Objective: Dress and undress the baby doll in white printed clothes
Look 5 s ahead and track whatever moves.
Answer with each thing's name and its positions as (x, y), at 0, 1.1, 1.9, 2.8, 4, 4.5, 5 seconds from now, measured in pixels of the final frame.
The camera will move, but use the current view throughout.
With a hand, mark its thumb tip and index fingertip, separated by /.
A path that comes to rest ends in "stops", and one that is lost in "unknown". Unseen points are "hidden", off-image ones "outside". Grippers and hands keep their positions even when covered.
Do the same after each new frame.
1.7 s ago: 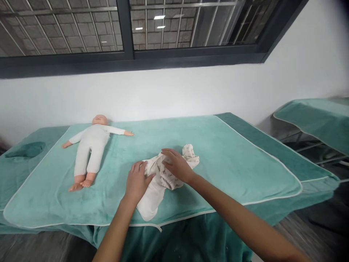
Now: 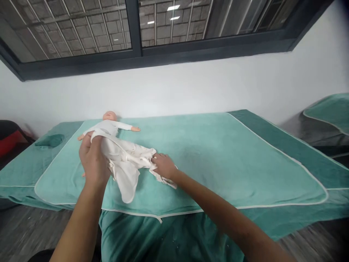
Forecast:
white printed baby shirt: hidden (145, 167) (159, 153) (155, 149) stops
white printed baby pants: (165, 177) (223, 173) stops
right hand: (154, 169)/(152, 162) (157, 149)/(151, 144) (195, 130)/(190, 127) (163, 138)/(159, 129) (157, 137)/(159, 132) (157, 138)/(159, 133) (158, 141)/(159, 135)

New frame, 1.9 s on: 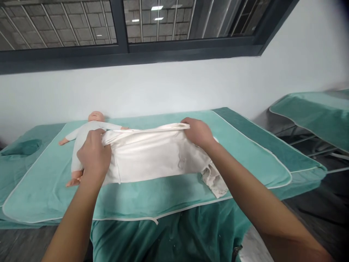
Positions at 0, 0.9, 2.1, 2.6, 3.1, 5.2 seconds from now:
white printed baby shirt: (152, 154) (147, 149) (145, 148) (145, 148) (145, 149) (151, 149)
left hand: (105, 143)/(104, 132) (137, 139)/(136, 136) (141, 148)/(140, 141) (139, 148)/(137, 143) (140, 150)/(137, 145) (134, 154)/(135, 147)
right hand: (186, 128)/(180, 125) (154, 138)/(150, 129) (147, 137)/(150, 132) (148, 138)/(150, 133) (149, 141)/(150, 135) (173, 136)/(172, 133)

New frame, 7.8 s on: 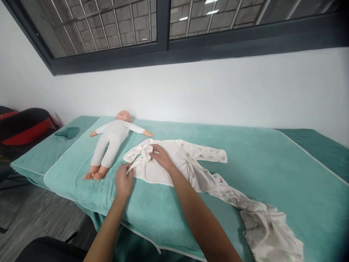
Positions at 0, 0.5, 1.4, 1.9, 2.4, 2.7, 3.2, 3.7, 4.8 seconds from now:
left hand: (131, 168)/(132, 165) (135, 161)/(133, 152) (129, 153)/(128, 147) (126, 155)/(122, 151) (128, 156)/(131, 150) (124, 156)/(129, 154) (135, 155)/(140, 149) (140, 153)/(141, 152) (154, 182)/(157, 172)
right hand: (149, 153)/(150, 146) (156, 152)/(155, 143) (153, 151)/(155, 146) (151, 152)/(151, 143) (150, 152)/(150, 146) (154, 152)/(151, 144) (154, 148)/(156, 143) (157, 145)/(159, 142) (157, 147)/(158, 143)

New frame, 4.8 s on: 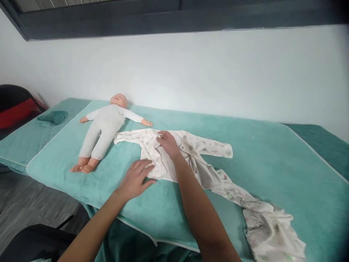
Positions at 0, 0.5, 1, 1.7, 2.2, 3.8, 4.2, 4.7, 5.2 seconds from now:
white printed baby shirt: (173, 156) (166, 157) (152, 156) (164, 155) (168, 154) (171, 155) (177, 156) (174, 155) (171, 156)
left hand: (153, 178)/(156, 166) (133, 166)/(134, 165) (127, 167)/(125, 168) (125, 161)/(126, 160) (133, 164)/(136, 161) (179, 182)/(180, 177) (179, 182)/(176, 185) (185, 145)/(188, 141) (184, 145)/(187, 139)
right hand: (157, 139)/(158, 134) (158, 136)/(159, 134) (144, 131)/(145, 130) (141, 138)/(140, 138) (150, 139)/(140, 134) (202, 143)/(201, 142) (196, 142)/(196, 143) (214, 143)/(220, 139) (220, 143)/(221, 142)

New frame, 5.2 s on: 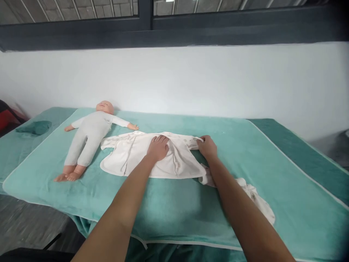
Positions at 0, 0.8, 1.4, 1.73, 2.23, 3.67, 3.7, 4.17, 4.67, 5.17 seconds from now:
white printed baby shirt: (155, 156) (156, 158) (158, 156) (155, 155) (149, 159) (129, 160) (129, 160) (129, 160) (129, 160) (138, 158)
baby doll: (94, 130) (94, 130) (94, 130) (94, 130) (94, 130) (94, 133) (104, 133) (155, 157) (156, 156) (160, 155)
left hand: (167, 145)/(170, 139) (167, 147)/(169, 138) (164, 136)/(167, 132) (164, 137)/(166, 130) (158, 152)/(160, 146) (90, 133)/(96, 129) (93, 133)/(99, 128) (150, 159)/(149, 151) unknown
right hand: (198, 140)/(199, 139) (192, 155)/(193, 152) (187, 162)/(186, 155) (189, 163)/(182, 154) (192, 177)/(179, 168) unknown

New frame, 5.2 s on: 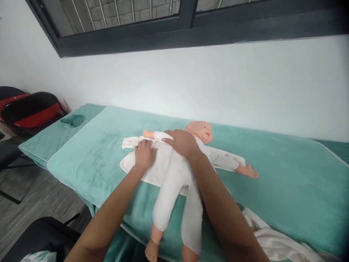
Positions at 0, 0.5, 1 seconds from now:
left hand: (154, 149)/(153, 145) (142, 142)/(143, 140) (149, 145)/(150, 143)
right hand: (164, 139)/(165, 136) (163, 144)/(164, 142) (156, 144)/(160, 140)

